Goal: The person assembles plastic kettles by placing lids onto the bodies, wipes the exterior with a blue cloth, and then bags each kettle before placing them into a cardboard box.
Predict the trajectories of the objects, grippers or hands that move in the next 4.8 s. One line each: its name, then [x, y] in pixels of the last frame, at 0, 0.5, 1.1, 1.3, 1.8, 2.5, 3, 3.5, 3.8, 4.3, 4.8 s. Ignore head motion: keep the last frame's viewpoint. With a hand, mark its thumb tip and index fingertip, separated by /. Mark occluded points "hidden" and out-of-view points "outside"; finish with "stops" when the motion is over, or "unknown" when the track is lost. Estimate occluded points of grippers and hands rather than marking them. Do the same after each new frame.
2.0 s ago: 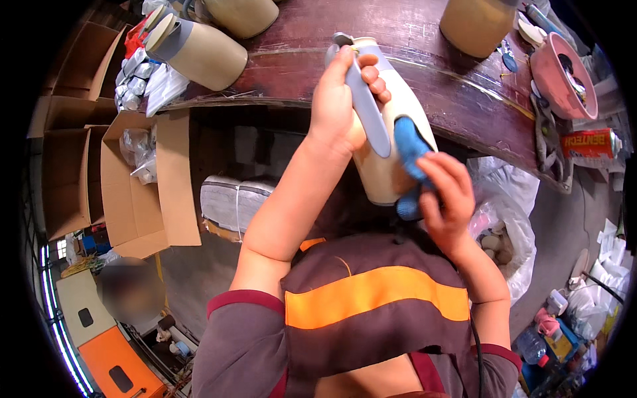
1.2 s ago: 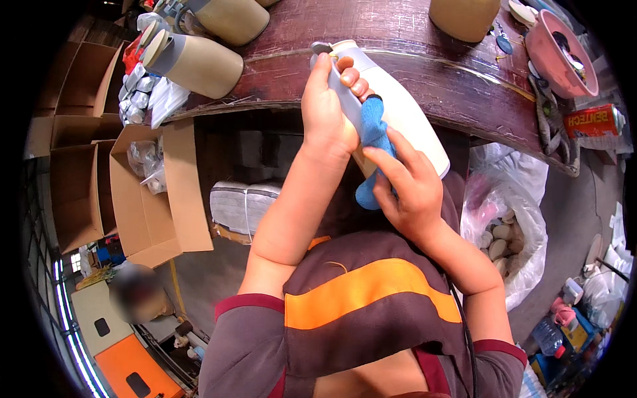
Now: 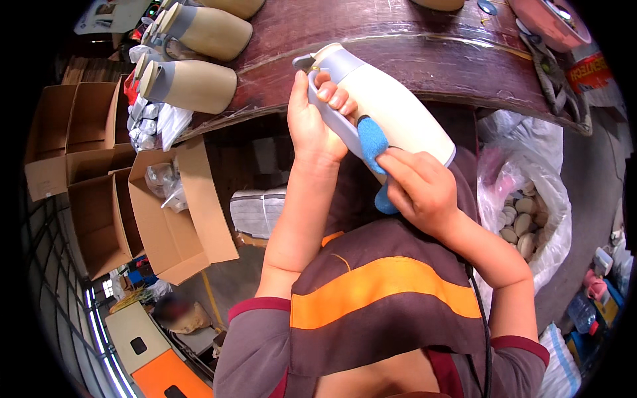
beige kettle with grey handle: [383, 111] [380, 119] [378, 130] [384, 137] [357, 114] [232, 44] [235, 51] stops
beige kettle with grey handle: [438, 4] [438, 4] [438, 4] [438, 4] [438, 4] outside [392, 50] [405, 174] [412, 171] [405, 178] [389, 184]
blue cloth: [375, 151] [434, 141] [483, 20] stops
cream kettle lid with grey lever: hidden hidden hidden hidden hidden hidden hidden hidden hidden [456, 154] [447, 184]
left hand: [296, 72]/[321, 76] [300, 70]/[322, 73] [317, 96]/[370, 142] [328, 94]/[382, 141] [310, 81]/[308, 90] [216, 79]/[207, 83] [309, 54]/[282, 25] [384, 133]/[399, 121] [396, 136]/[408, 122] [382, 152]/[402, 138] [367, 167]/[388, 151]
right hand: [396, 176]/[385, 155] [456, 161]/[450, 138] [544, 156]/[537, 160] [513, 220]/[516, 221] [480, 239]/[484, 241] outside [441, 63]/[447, 42] [500, 195]/[506, 195] [483, 201]/[491, 196] [481, 161]/[468, 139] [471, 162]/[455, 154]

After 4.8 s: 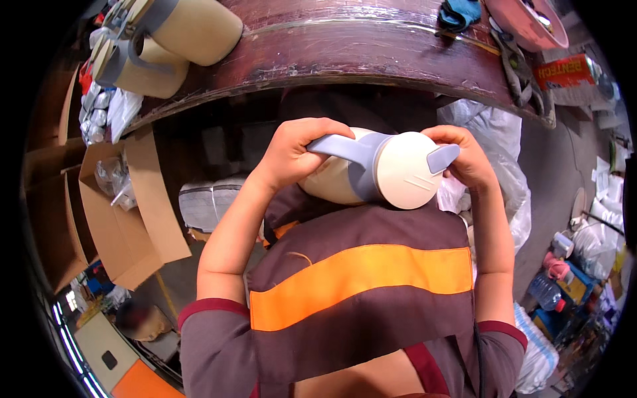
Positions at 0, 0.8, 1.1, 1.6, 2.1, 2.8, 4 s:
beige kettle with grey handle: [348, 169] [330, 173] [337, 162] [347, 141] [323, 176] [352, 114] [346, 120]
blue cloth: [459, 14] [459, 14] [459, 14] [459, 14] [459, 14] [465, 3] [489, 28]
cream kettle lid with grey lever: [409, 170] [379, 174] [392, 148] [416, 107] [381, 170] [372, 61] [374, 62]
left hand: [325, 152]/[349, 135] [350, 113]/[350, 99] [351, 104]/[340, 108] [392, 179]/[390, 153] [330, 137]/[326, 133] [364, 119]/[359, 130] [347, 119]/[352, 123]
right hand: [435, 147]/[418, 140] [368, 208]/[356, 176] [376, 156]/[376, 117] [402, 103]/[413, 81] [370, 233]/[342, 176] [433, 29]/[442, 11] [367, 120]/[363, 112]

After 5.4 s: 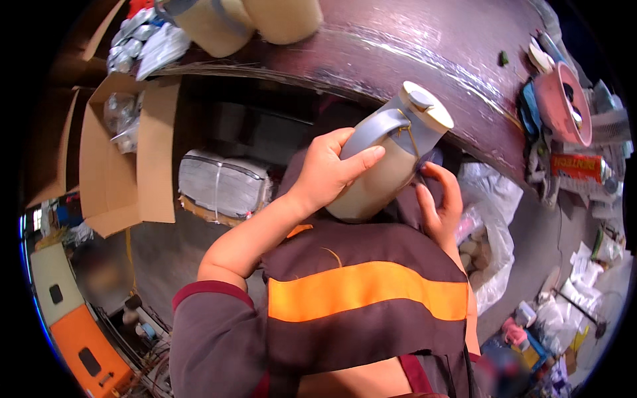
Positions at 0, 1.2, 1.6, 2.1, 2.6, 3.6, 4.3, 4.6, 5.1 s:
beige kettle with grey handle: [383, 159] outside stops
beige kettle with grey handle: hidden [429, 45] [434, 191] [414, 196] [401, 185] [414, 193] [372, 192] [395, 177] [384, 176]
cream kettle lid with grey lever: hidden hidden hidden hidden hidden [449, 194] [418, 205] [451, 183] [441, 180]
left hand: [380, 149]/[370, 155] [414, 91]/[401, 57] [422, 176]/[420, 161] [418, 195]/[413, 178] [421, 176]/[409, 162] [420, 208]/[414, 189] [408, 142]/[406, 139] [403, 174]/[408, 164] [397, 169]/[392, 156]
right hand: [421, 188]/[429, 167] [419, 141]/[425, 101] [452, 247]/[456, 245] [464, 227]/[466, 226] [462, 225]/[466, 219] [468, 187]/[463, 170] [411, 224]/[406, 197] [436, 185]/[458, 143] [423, 198]/[433, 155]

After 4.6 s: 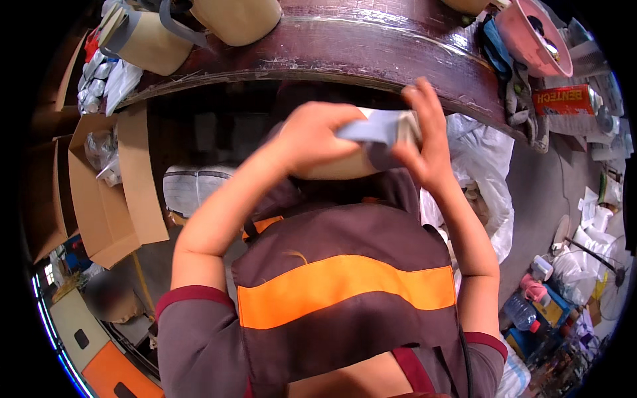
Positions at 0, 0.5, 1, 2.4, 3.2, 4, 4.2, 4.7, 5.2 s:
beige kettle with grey handle: [346, 144] [334, 146] [329, 150] [360, 129] [357, 127] [358, 127] [356, 124] [313, 114] [193, 27]
cream kettle lid with grey lever: [410, 137] [396, 135] [366, 129] [430, 79] [398, 65] [394, 71] [391, 70] [294, 33] outside
round hang tag with gold string: hidden hidden hidden hidden [393, 126] [355, 120] [361, 109] [270, 74] hidden
left hand: [356, 140]/[360, 128] [344, 135]/[341, 123] [326, 102]/[345, 95] [378, 148]/[377, 141] [359, 115]/[369, 112] [353, 119]/[365, 106] [354, 122]/[364, 108] [263, 98]/[262, 111] [149, 43]/[151, 47]
right hand: [394, 143]/[409, 92] [383, 161]/[380, 111] [370, 213]/[357, 143] [515, 87]/[520, 85] [410, 128]/[401, 126] [362, 136]/[378, 83] [360, 125]/[368, 92] [375, 143]/[377, 129] [444, 37]/[448, 22]

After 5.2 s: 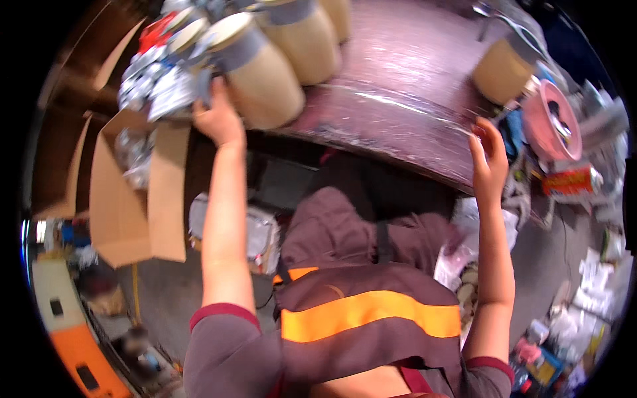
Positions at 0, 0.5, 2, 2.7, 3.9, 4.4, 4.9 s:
beige kettle with grey handle: [508, 66] [503, 66] [391, 242] [384, 240] [385, 226] [367, 250] [388, 235]
cream kettle lid with grey lever: hidden hidden [436, 239] [436, 244] [429, 218] [404, 250] [433, 223]
left hand: [216, 80]/[215, 83] [233, 135]/[224, 129] [369, 207]/[377, 199] [367, 218]/[373, 210] [383, 208]/[388, 194] [370, 206]/[384, 200] [404, 268]/[399, 263]
right hand: [474, 136]/[479, 121] [511, 49]/[517, 42] [454, 247]/[454, 222] [469, 248]/[458, 224] [413, 233]/[432, 193] [396, 306]/[390, 259] [415, 248]/[424, 189]

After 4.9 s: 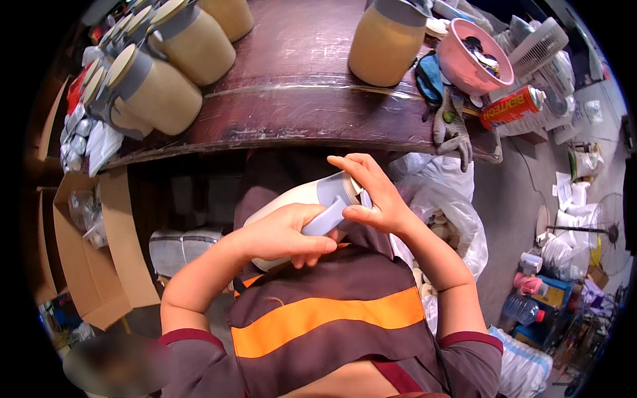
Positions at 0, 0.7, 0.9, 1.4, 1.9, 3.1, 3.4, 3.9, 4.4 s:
beige kettle with grey handle: [299, 214] [295, 160] [300, 156] [298, 167] [299, 178] [300, 178] [302, 178] [296, 179] [295, 181]
cream kettle lid with grey lever: [355, 189] [296, 106] [303, 101] [301, 112] [306, 124] [297, 117] [298, 116] [301, 121] [306, 120]
round hang tag with gold string: hidden hidden hidden hidden hidden [438, 106] [467, 100] [310, 185] [268, 161]
bunch of round hang tags: hidden [470, 49] [467, 50] [479, 51] [489, 33] [420, 78] stops
left hand: [334, 243]/[331, 240] [288, 182]/[294, 181] [293, 173]/[298, 173] [295, 179]/[300, 180] [301, 189]/[306, 189] [264, 153]/[297, 169] [267, 152]/[296, 164] [290, 168]/[298, 164] [264, 165]/[264, 163]
right hand: [342, 220]/[337, 158] [462, 61]/[470, 58] [465, 58]/[467, 50] [489, 49]/[491, 48] [500, 28]/[501, 31] [445, 95]/[448, 86] [480, 88]/[482, 76] [341, 164]/[345, 151] [343, 189]/[333, 181]

